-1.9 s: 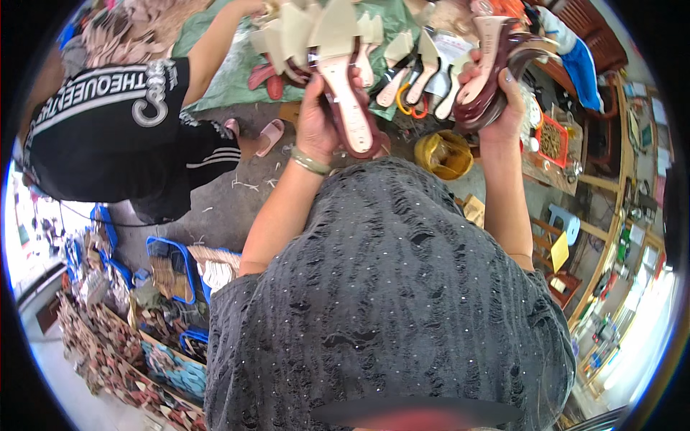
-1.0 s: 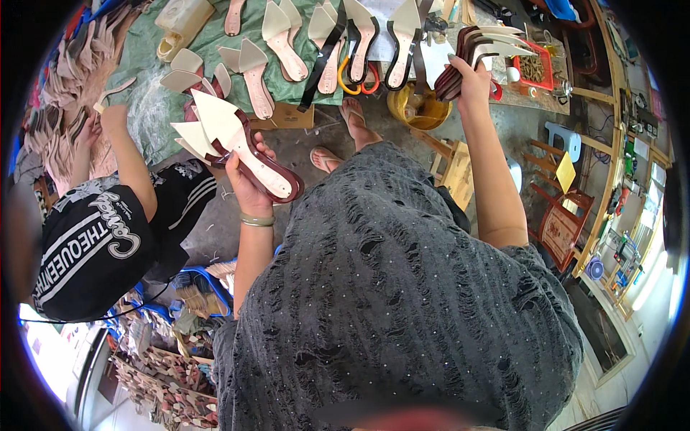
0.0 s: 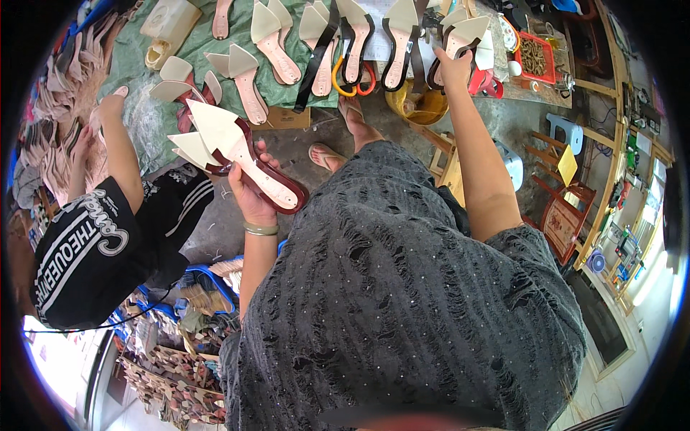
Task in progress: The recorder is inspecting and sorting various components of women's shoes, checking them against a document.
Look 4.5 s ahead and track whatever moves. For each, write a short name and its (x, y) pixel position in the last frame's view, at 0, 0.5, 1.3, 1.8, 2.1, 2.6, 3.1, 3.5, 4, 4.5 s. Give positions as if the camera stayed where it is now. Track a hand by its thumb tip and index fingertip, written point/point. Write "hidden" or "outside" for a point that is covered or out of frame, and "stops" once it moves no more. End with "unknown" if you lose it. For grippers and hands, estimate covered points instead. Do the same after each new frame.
bunch of maroon-edged insoles: (235, 154) (236, 148) (301, 56) outside outside outside hidden hidden hidden hidden
black-edged pointed insole: (355, 39) (355, 39) (355, 39) (355, 39) (355, 39) (355, 39) (355, 39) (355, 24) (343, 24) (282, 76)
black-edged pointed insole: (399, 43) (399, 43) (399, 43) (399, 43) (399, 43) (399, 43) (402, 41) (449, 55) (431, 53) (353, 72)
left hand: (235, 163)/(249, 140) (235, 157)/(248, 128) (311, 103)/(296, 78) (263, 128)/(255, 112) (266, 137)/(261, 125) (270, 126)/(267, 118) (321, 86)/(318, 77) (365, 70)/(339, 50) (361, 60)/(348, 55) (313, 109)/(302, 99)
right hand: (434, 49)/(470, 52) (434, 53)/(467, 44) (302, 112)/(305, 67) outside outside outside (406, 21)/(402, 18) (472, 26)/(465, 21) (455, 30)/(447, 23) (373, 44)/(363, 39)

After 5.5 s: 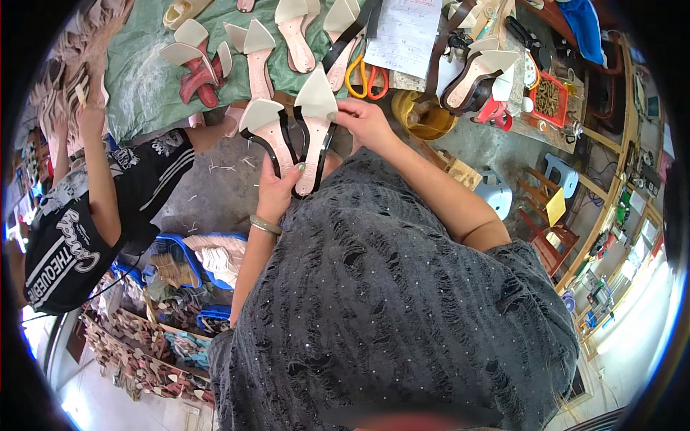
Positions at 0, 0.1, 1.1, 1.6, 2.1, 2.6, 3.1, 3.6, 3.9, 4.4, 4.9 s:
black-edged pointed insole: (270, 135) (270, 136) (265, 140) (262, 142) (240, 161) (247, 160) (212, 156) (205, 151) (258, 99) (347, 75) (396, 90)
black-edged pointed insole: (314, 129) (314, 132) (315, 143) (307, 137) (282, 148) (290, 149) (256, 137) (258, 137) (317, 109) (389, 104) (428, 125)
black edging strip: (345, 41) (345, 41) (345, 41) (345, 41) (345, 41) (335, 45) (338, 75) (346, 114) (358, 157) (388, 173) (397, 168)
right hand: (332, 114)/(328, 110) (334, 114)/(332, 106) (335, 128)/(336, 107) (336, 105)/(332, 99) (372, 26)/(374, 22) (357, 15)/(369, 3) (331, 125)/(326, 119) (333, 171)/(321, 165) (373, 192)/(361, 181) (396, 200)/(388, 185) (394, 151)/(394, 159)

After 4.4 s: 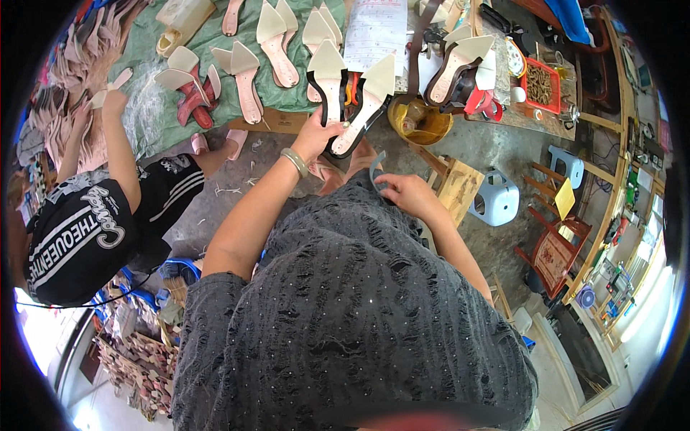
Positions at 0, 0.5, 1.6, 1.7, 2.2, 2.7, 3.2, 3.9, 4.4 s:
black-edged pointed insole: (328, 84) (373, 91) (414, 49) stops
black-edged pointed insole: (367, 103) (406, 118) (433, 63) stops
black edging strip: (376, 170) (381, 159) (354, 145) (343, 143) (353, 145) (349, 163) (350, 122) (327, 109) (329, 104)
left hand: (343, 127)/(340, 110) (375, 128)/(373, 113) (331, 156)/(330, 153) (296, 159)/(294, 160) (287, 202)/(288, 203) (267, 209)/(266, 198) (315, 83)/(306, 74) (322, 82)/(308, 77) (319, 82)/(311, 80)
right hand: (386, 195)/(378, 181) (380, 148)/(382, 158) (387, 158)/(389, 158) (401, 155)/(404, 158) (422, 102)/(420, 96) (472, 114)/(469, 104) (350, 132)/(345, 127) (324, 123)/(326, 119) (323, 119)/(327, 118)

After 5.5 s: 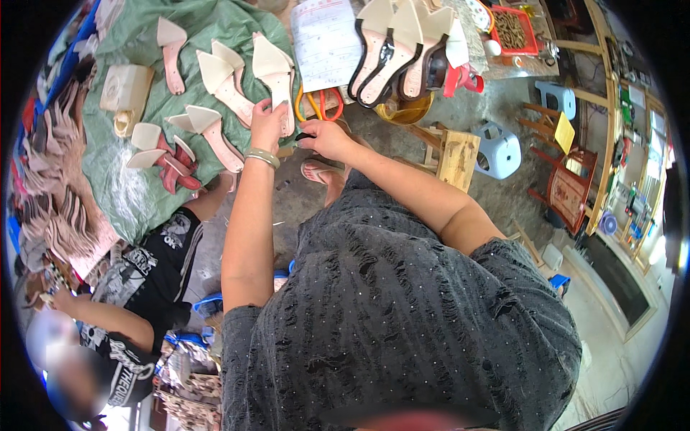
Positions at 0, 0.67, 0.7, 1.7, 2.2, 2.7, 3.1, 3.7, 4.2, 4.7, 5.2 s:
stack of brown-edged insoles: (429, 54) (429, 54) (429, 54) (426, 34) (454, 45) (475, 61) (465, 62) (478, 66) (496, 70) (480, 73) (352, 103)
black edging strip: (304, 137) (347, 134) (347, 134) (320, 137) (315, 142) (313, 163) (316, 172) (322, 168) (328, 164) (337, 163) hidden
left hand: (285, 103)/(270, 100) (349, 152)/(358, 152) (347, 151)/(357, 150) (326, 152)/(335, 146) (321, 156)/(331, 149) (319, 173)/(328, 167) (322, 180)/(331, 174) unknown
right hand: (300, 144)/(300, 135) (389, 102)/(388, 91) (396, 97)/(403, 84) (404, 75)/(440, 52) (432, 70)/(453, 59) (444, 82)/(465, 68) (456, 85)/(471, 69) (459, 96)/(477, 73) (468, 98)/(486, 78) (452, 98)/(459, 79) (361, 151)/(357, 122)

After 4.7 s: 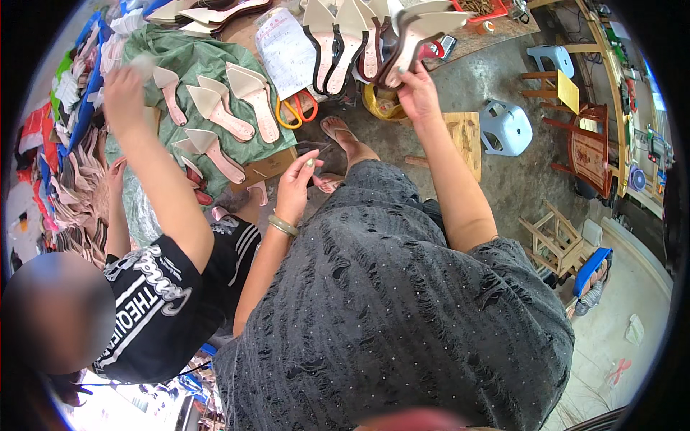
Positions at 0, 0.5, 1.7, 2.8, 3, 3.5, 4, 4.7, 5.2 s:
stack of brown-edged insoles: (415, 41) (300, 102) (255, 156) (260, 151) (262, 150) (254, 132) (233, 119) (227, 116) (220, 123)
small stack of maroon-edged insoles: (371, 52) (371, 52) (389, 38) (392, 28) (392, 25) (406, 13) (355, 33) (259, 130) (255, 142)
black edging strip: (308, 157) hidden hidden hidden hidden hidden hidden (272, 156) (276, 163)
left hand: (310, 162)/(313, 148) (318, 149)/(317, 138) (291, 183)/(291, 175) (294, 180)/(295, 172) (296, 178)/(296, 168) (288, 162)/(288, 154) (272, 141)/(273, 134) (281, 149)/(274, 140) (282, 157)/(275, 145)
right hand: (400, 73)/(403, 55) (324, 141)/(317, 118) (380, 58)/(382, 52) (384, 50)/(394, 48) (384, 49)/(392, 45) (395, 39)/(397, 31) (371, 48)/(364, 48) (278, 129)/(280, 129) (275, 136)/(270, 131)

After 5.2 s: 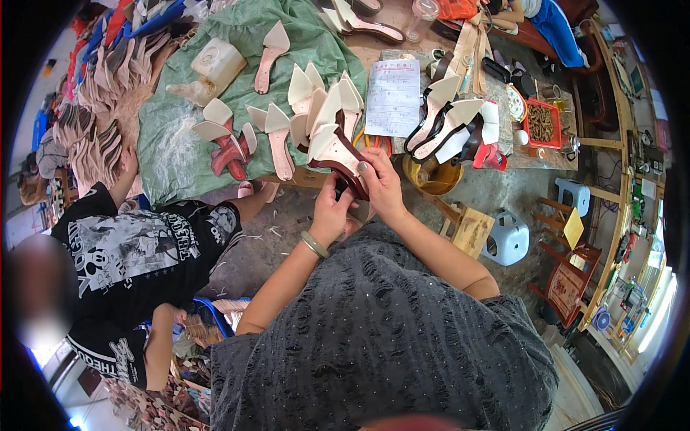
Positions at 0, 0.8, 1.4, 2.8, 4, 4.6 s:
stack of brown-edged insoles: (321, 121) (275, 122) outside hidden hidden hidden
small stack of maroon-edged insoles: (340, 159) (295, 152) outside (387, 26) hidden hidden
black edging strip: (342, 187) (328, 167) (318, 151) (297, 159) (315, 144) (320, 144)
left hand: (352, 187)/(348, 171) (325, 167)/(326, 163) (317, 158)/(321, 147) (294, 156)/(299, 145) (314, 152)/(316, 153) (319, 153)/(320, 155)
right hand: (361, 166)/(358, 158) (340, 168)/(328, 140) (362, 9)/outside outside (378, 125)/(375, 119) (379, 124)/(377, 120)

